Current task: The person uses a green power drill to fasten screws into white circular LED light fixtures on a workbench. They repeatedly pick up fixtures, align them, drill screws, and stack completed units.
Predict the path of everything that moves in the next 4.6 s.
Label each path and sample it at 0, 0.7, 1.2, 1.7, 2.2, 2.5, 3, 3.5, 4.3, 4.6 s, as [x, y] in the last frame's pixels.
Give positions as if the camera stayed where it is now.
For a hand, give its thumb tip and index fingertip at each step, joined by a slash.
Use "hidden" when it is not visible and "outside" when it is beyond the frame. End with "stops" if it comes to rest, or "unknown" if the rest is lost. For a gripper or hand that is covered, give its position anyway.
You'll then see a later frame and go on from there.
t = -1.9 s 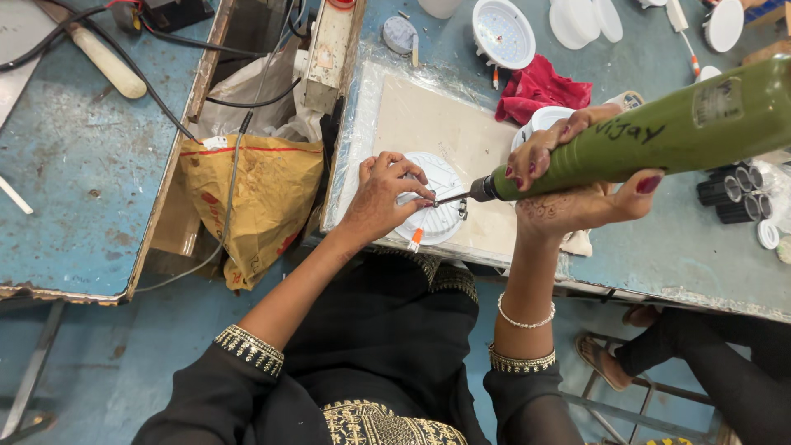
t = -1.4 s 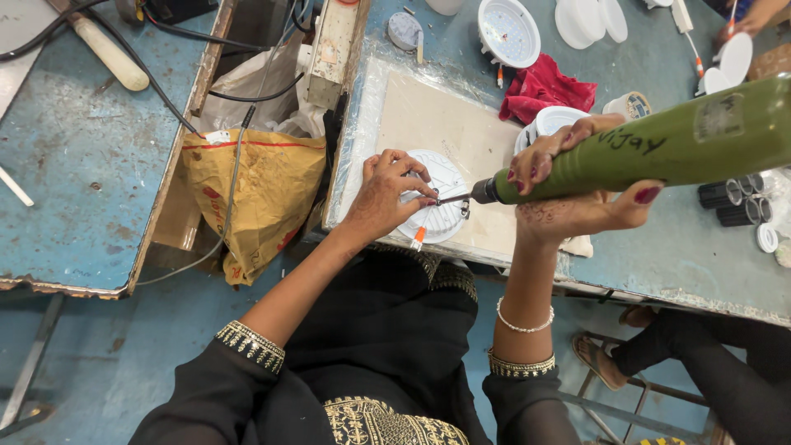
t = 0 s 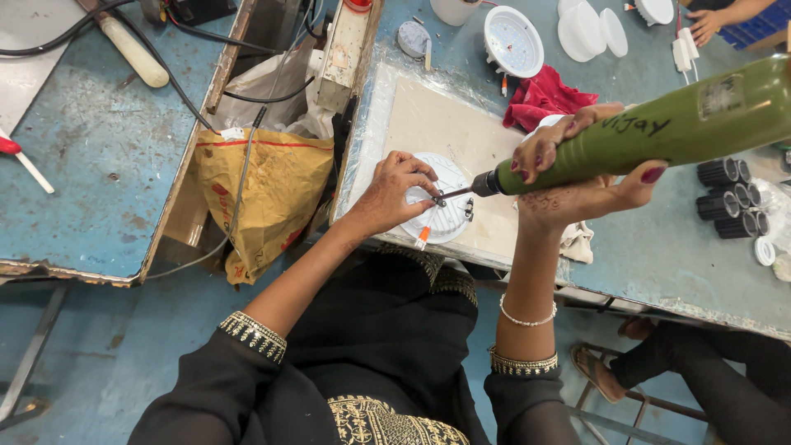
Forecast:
green power drill: [630, 133] [628, 136] [623, 154] [619, 144] [630, 154] [628, 153] [620, 171] [633, 155] [610, 168] [610, 167]
left hand: [429, 209]/[434, 200] [429, 209]/[431, 202] [429, 205]/[433, 197] [425, 170]/[444, 158] stops
right hand: [673, 179]/[585, 133] [677, 181]/[586, 129] [676, 198]/[565, 158] [685, 182]/[564, 147] [699, 194]/[597, 151] [690, 191]/[592, 149] [552, 160]/[565, 156] [575, 148]/[587, 141] [559, 147]/[571, 146] [581, 151]/[583, 147]

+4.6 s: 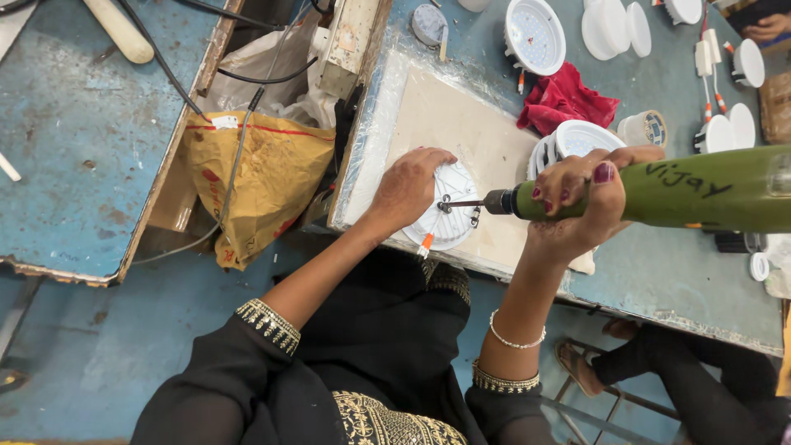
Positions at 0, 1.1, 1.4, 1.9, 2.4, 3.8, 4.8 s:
green power drill: [640, 193] [647, 197] [642, 192] [633, 194] [643, 184] [646, 183] [637, 173]
right hand: [611, 174]/[611, 167] [716, 251]/[607, 180] [705, 244]/[604, 176] [724, 255]/[614, 184] [705, 230]/[624, 165] [734, 224]/[634, 151] [731, 216]/[616, 159]

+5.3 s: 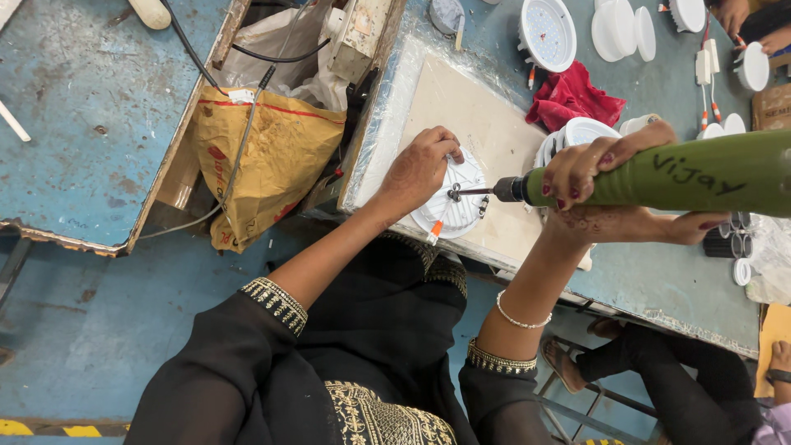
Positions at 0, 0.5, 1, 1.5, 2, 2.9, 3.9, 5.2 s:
green power drill: [649, 176] [670, 174] [678, 182] [677, 183] [658, 176] [691, 188] [680, 174] [763, 165]
white round LED fixture: [449, 193] [448, 193] [448, 194] [448, 193] [446, 192] [452, 194] [448, 189] [470, 192]
left hand: [443, 158]/[455, 163] [442, 158]/[454, 163] [442, 159]/[454, 165] [442, 158]/[454, 165] [441, 159]/[453, 162] [430, 207]/[447, 155] [443, 224]/[449, 152] [456, 163]/[450, 164]
right hand: [733, 233]/[617, 169] [723, 213]/[619, 160] [731, 217]/[621, 167] [736, 233]/[623, 167] [711, 233]/[615, 170] [753, 219]/[642, 156] [717, 199]/[630, 143] outside/[688, 130]

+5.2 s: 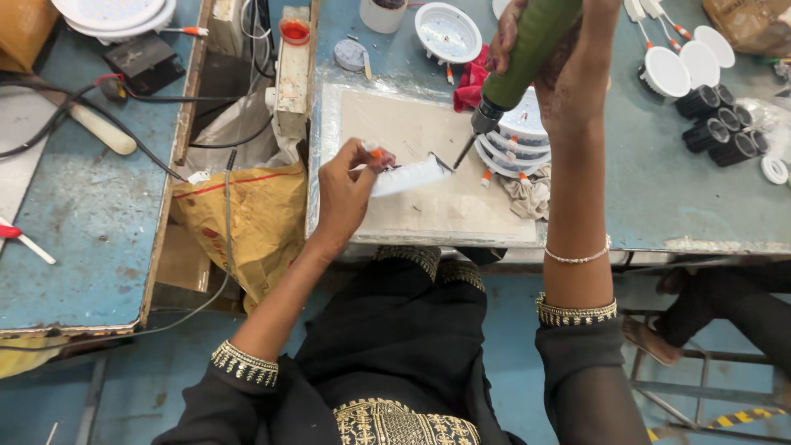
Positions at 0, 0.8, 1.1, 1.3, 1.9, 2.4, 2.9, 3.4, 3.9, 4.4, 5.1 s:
green power drill: [531, 43] [560, 50] [544, 51] [488, 44] [488, 44] [488, 44] [488, 44] [488, 44] [488, 44] [488, 44] [546, 19]
white round LED fixture: [405, 177] [424, 209] [428, 221] [439, 229] [441, 266] [433, 276] [415, 256] [415, 253] [406, 214] [406, 199] [407, 201]
left hand: [381, 158]/[378, 161] [374, 160]/[391, 164] [392, 167]/[399, 171] [407, 208]/[406, 207] [442, 332]/[430, 217] [455, 342]/[435, 234] [397, 265]/[386, 207] [397, 270]/[386, 209] [397, 229]/[377, 176] [402, 224]/[388, 166] [402, 227]/[391, 173]
right hand: outside/[527, 46] [626, 6]/[549, 33] [573, 43]/[540, 28] [502, 166]/[479, 160] [491, 254]/[471, 243] [471, 256]/[425, 236] [478, 267]/[455, 217] [469, 277]/[459, 219] [446, 223]/[443, 186] [436, 185]/[440, 163] outside

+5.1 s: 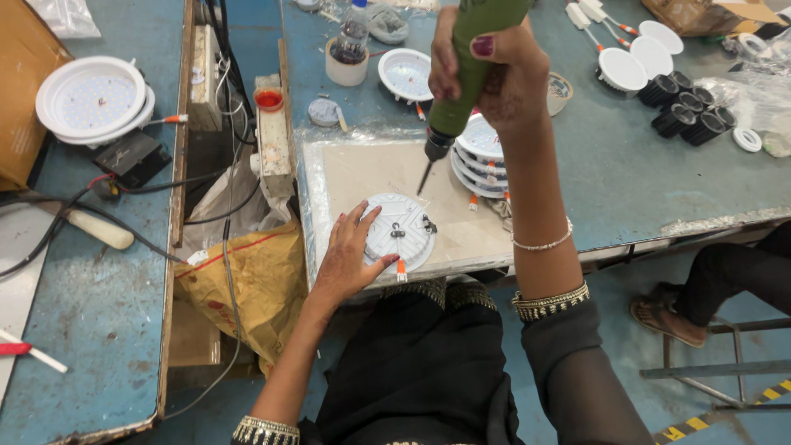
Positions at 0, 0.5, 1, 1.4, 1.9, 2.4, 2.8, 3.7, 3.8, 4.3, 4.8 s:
green power drill: [473, 62] [486, 116] [504, 122] [510, 145] [517, 140] [447, 87] outside stops
white round LED fixture: [397, 232] [391, 229] [392, 226] [386, 218] [385, 216] [387, 230] [404, 226] [453, 25] [437, 3] [417, 16] [417, 16]
white round LED fixture: [408, 74] [408, 74] [408, 74] [408, 74] [408, 74] [408, 74] [408, 74] [408, 74] [408, 74] [408, 74] [414, 58]
left hand: [397, 259]/[376, 209] [399, 266]/[367, 194] [403, 264]/[369, 193] [399, 257]/[369, 188] [397, 255]/[371, 189] [397, 262]/[402, 249] [359, 208]/[363, 206] [347, 196]/[319, 176] [356, 196]/[326, 171] [360, 197]/[333, 173] [357, 190]/[329, 172]
right hand: [486, 32]/[456, 35] [517, 131]/[453, 121] [514, 142]/[470, 127] [450, 147]/[479, 123] [447, 145]/[471, 122] [416, 69]/[422, 71] [453, 97]/[441, 88] [481, 12]/[486, 5] [465, 1]/[471, 6] [444, 47]/[448, 51] [425, 62]/[433, 61]

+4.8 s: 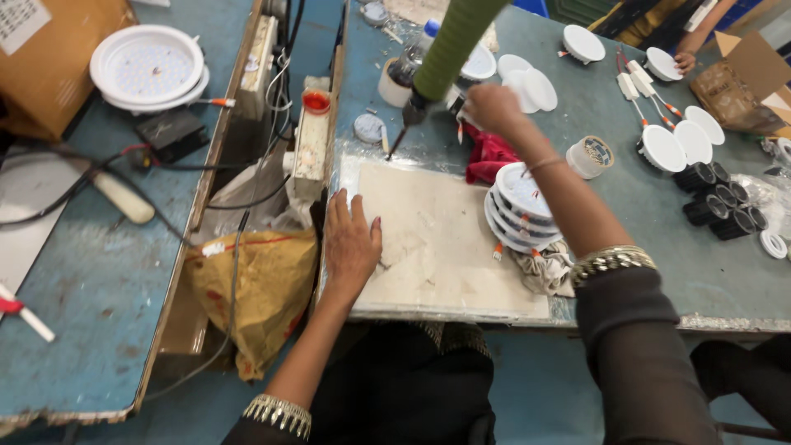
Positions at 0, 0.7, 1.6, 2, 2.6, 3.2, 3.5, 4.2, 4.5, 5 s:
green power drill: [455, 43] [455, 43] [543, 89] [570, 134] [577, 152] [566, 163] [572, 161] [572, 157] [575, 173] [585, 180]
white round LED fixture: [462, 106] [414, 262] [404, 268] stops
left hand: [378, 221]/[355, 197] [385, 238]/[377, 208] [417, 293]/[400, 225] [417, 292]/[400, 225] unknown
right hand: [468, 109]/[476, 109] [457, 267]/[447, 260] [603, 48]/[531, 40] [577, 175]/[509, 154] [598, 199]/[506, 167] [582, 201]/[496, 181] [593, 195]/[500, 174] [596, 200]/[499, 170] [513, 206]/[499, 179] [476, 199]/[505, 184]

